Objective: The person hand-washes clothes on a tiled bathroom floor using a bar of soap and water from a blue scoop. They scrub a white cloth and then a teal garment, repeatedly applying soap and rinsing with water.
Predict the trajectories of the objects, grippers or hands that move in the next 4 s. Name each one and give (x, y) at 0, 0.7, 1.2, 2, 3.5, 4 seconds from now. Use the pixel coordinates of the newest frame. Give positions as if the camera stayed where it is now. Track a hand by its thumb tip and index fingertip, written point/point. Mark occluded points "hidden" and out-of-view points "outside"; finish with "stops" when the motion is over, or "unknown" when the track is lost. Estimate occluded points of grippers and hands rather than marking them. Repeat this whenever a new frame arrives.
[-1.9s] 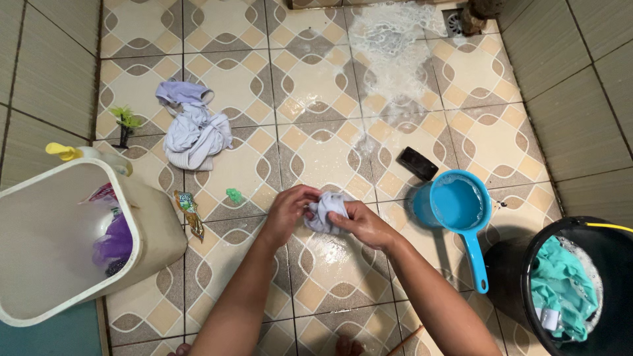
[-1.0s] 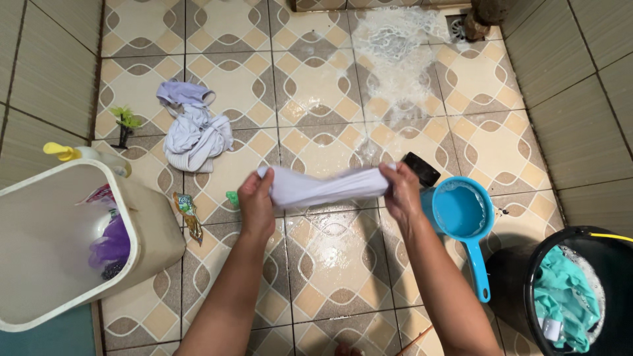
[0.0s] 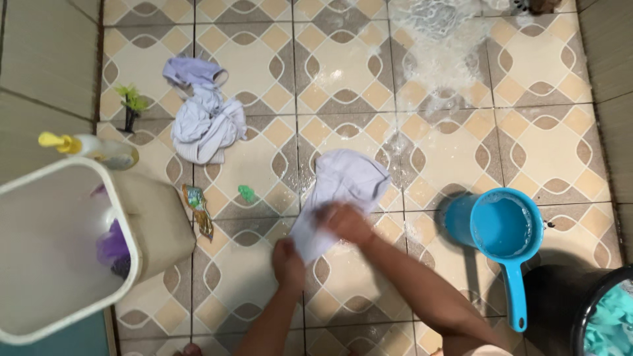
small white cloth: (338, 193) (358, 204) (339, 228) (331, 239) (320, 229) (315, 238)
black scrub brush: (326, 215) (335, 205) (304, 253) (349, 192) (365, 177) (387, 169)
left hand: (290, 239)/(295, 238) (298, 245)/(304, 246) (281, 255)/(286, 256) (295, 257)/(295, 264) (271, 256)/(277, 253) (261, 264)/(272, 267)
right hand: (340, 202)/(340, 196) (332, 206)/(338, 196) (322, 225)/(322, 216) (346, 201)/(343, 180) (359, 182)/(363, 176) (363, 180)/(366, 167)

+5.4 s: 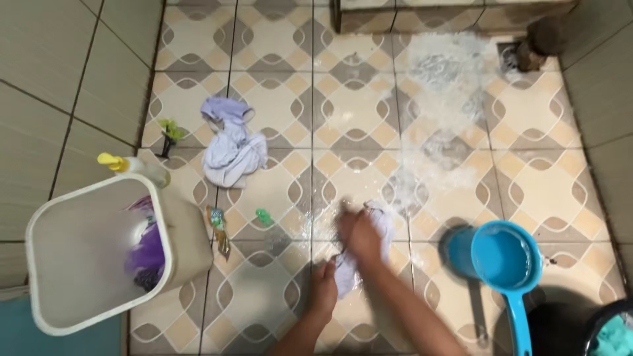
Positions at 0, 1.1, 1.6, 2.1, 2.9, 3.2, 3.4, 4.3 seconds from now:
small white cloth: (362, 249) (354, 237) (424, 268) (404, 233) (254, 139) (240, 120) stops
black scrub brush: (346, 214) (437, 239) stops
teal garment: (613, 338) (613, 338) (613, 338) (613, 338) (613, 338) (613, 338) (613, 338) (572, 335)
left hand: (329, 258)/(335, 268) (353, 215)/(368, 240) (443, 278)/(441, 273) (409, 256)/(397, 245) (268, 170)/(243, 157) (308, 209)/(300, 193) (401, 239)/(400, 225) outside/(612, 335)
right hand: (342, 218)/(346, 213) (357, 268)/(351, 249) (439, 278)/(438, 273) (408, 203)/(417, 221) (296, 201)/(306, 192) (318, 207)/(330, 192) (407, 231)/(413, 213) (584, 341)/(590, 341)

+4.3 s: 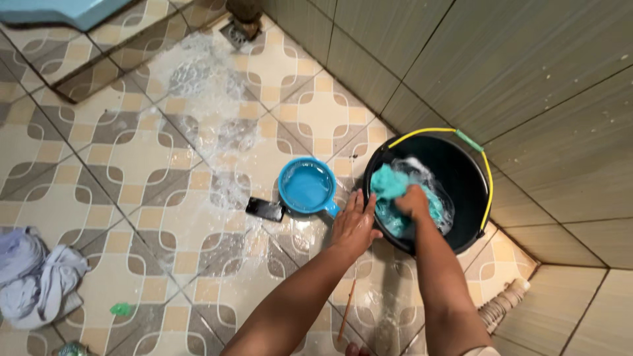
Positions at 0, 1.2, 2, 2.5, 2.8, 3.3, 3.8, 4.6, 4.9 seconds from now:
black scrub brush: (265, 209) (265, 209) (264, 229) (224, 230) (239, 233) (263, 239) (250, 273) (260, 247) (252, 262)
teal garment: (401, 196) (191, 204) (153, 231) (173, 227) (164, 217) (153, 212) (138, 221) (143, 210) (150, 214)
left hand: (380, 236)/(373, 193) (168, 219)/(162, 223) (216, 239)/(213, 216) (209, 252)/(213, 243) (140, 220)/(131, 212) (205, 214)/(219, 198) (179, 232)/(165, 194) (188, 233)/(194, 219) (203, 255)/(206, 234)
right hand: (397, 198)/(403, 194) (216, 191)/(216, 184) (259, 236)/(256, 221) (219, 241)/(211, 214) (225, 207)/(225, 204) (251, 234)/(259, 223) (222, 250)/(229, 240) (243, 258)/(253, 238) (230, 245)/(233, 239)

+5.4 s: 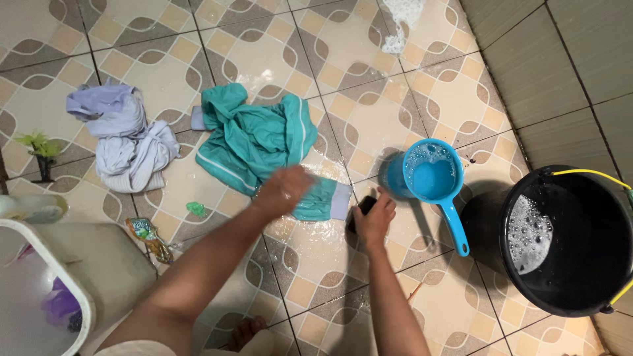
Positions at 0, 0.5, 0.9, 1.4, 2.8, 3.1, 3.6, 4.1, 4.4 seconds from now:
black scrub brush: (362, 212) (324, 230) (209, 225) (283, 234) (348, 209) (347, 207) (346, 204) (344, 187) (346, 210)
left hand: (312, 188)/(323, 177) (285, 260)/(288, 250) (253, 287)/(253, 285) (275, 262)/(275, 258) (328, 208)/(332, 170) (332, 194)/(335, 164) stops
right hand: (355, 208)/(377, 189) (325, 217)/(326, 202) (207, 234)/(206, 211) (287, 221)/(276, 219) (336, 197)/(344, 186) (334, 194)/(343, 181) (336, 193)/(341, 185) (333, 186)/(337, 176) (334, 198)/(339, 189)

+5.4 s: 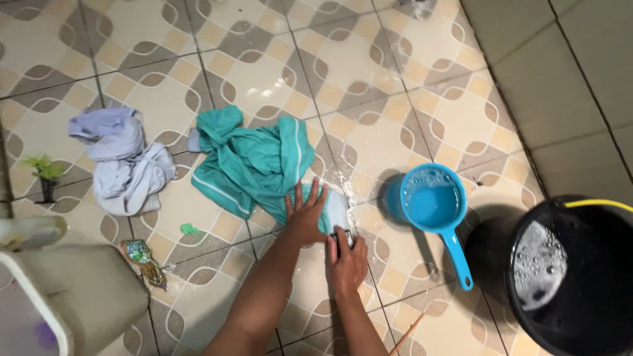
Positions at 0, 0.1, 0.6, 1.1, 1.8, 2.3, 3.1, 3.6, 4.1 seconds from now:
black scrub brush: (342, 240) (342, 242) (344, 190) (342, 227) (346, 169) (348, 172) (343, 180) (342, 171) (343, 174)
left hand: (326, 240)/(326, 191) (330, 221)/(331, 184) (327, 220)/(332, 197) (333, 211)/(333, 187) (327, 223)/(326, 203) (329, 219)/(329, 198) (329, 222)/(328, 196) (326, 218)/(326, 194) (326, 217)/(326, 196)
right hand: (329, 243)/(336, 231) (330, 236)/(337, 223) (335, 182)/(343, 176) (331, 220)/(340, 211) (337, 167)/(346, 160) (336, 185)/(343, 178) (334, 175)/(342, 169) stops

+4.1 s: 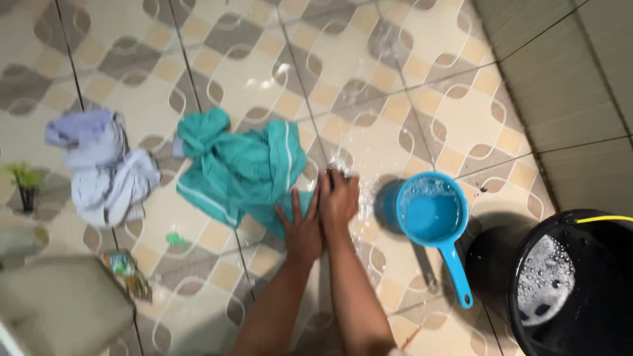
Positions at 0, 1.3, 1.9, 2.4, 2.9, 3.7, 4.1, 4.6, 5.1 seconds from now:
black scrub brush: (335, 181) (326, 216) (325, 179) (327, 207) (336, 230) (332, 257) (338, 195) (337, 181) (339, 173)
left hand: (318, 225)/(318, 203) (313, 228)/(315, 203) (314, 236)/(314, 210) (313, 237)/(318, 206) (317, 232)/(320, 198) (319, 234)/(323, 198) (319, 228)/(325, 199) (316, 228)/(324, 198) (320, 236)/(324, 206)
right hand: (325, 178)/(334, 174) (314, 213)/(322, 203) (314, 191)/(322, 182) (315, 205)/(326, 197) (322, 225)/(331, 216) (319, 261)/(332, 238) (325, 193)/(336, 176) (326, 178)/(337, 165) (328, 173)/(339, 163)

